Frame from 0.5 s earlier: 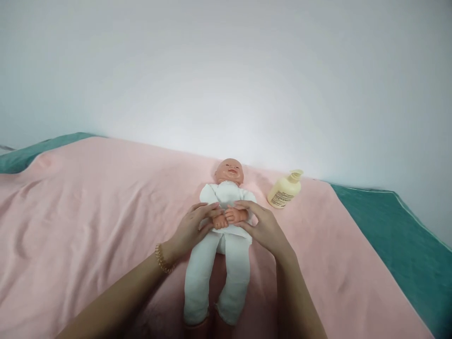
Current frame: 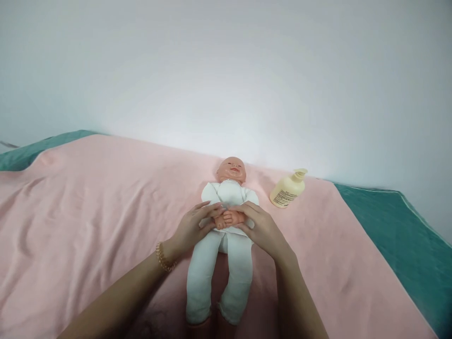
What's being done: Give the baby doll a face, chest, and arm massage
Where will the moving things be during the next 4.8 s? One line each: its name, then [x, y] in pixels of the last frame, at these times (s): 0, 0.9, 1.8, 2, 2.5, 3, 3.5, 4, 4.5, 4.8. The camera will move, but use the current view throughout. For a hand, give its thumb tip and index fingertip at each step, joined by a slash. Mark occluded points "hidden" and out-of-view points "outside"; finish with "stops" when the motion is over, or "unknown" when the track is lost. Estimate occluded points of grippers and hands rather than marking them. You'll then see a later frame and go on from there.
left hand: [217, 220]/[220, 205] [167, 188]/[168, 187] [215, 225]/[225, 218] [213, 220]/[215, 213] [168, 189]/[170, 187] [194, 198]/[193, 190] [216, 221]/[222, 213] [174, 185]/[178, 181] [165, 186]/[172, 184] [205, 206]/[205, 196]
right hand: [239, 219]/[231, 210] [296, 196]/[287, 200] [231, 222]/[226, 217] [238, 219]/[233, 209] [298, 203]/[294, 203] [266, 201]/[273, 191] [235, 219]/[228, 215] [287, 200]/[295, 196] [295, 203]/[295, 203] [261, 202]/[266, 191]

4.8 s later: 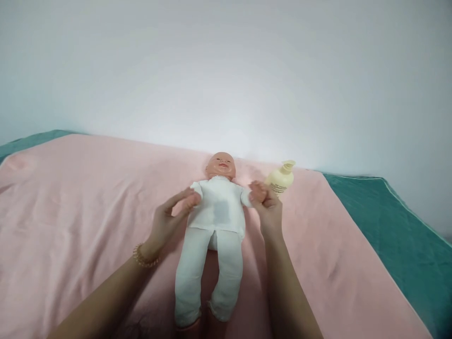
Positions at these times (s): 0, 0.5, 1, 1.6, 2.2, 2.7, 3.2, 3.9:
left hand: [193, 204]/[192, 194] [206, 218]/[211, 208] [157, 184]/[163, 181] [161, 185]/[162, 178] [204, 216]/[212, 207] [162, 187]/[165, 179] [149, 185]/[157, 185] [204, 216]/[210, 208]
right hand: [250, 196]/[255, 184] [222, 212]/[208, 202] [273, 190]/[278, 188] [272, 191]/[276, 191] [221, 215]/[208, 201] [264, 193]/[273, 185] [281, 192]/[282, 195] [221, 213]/[209, 201]

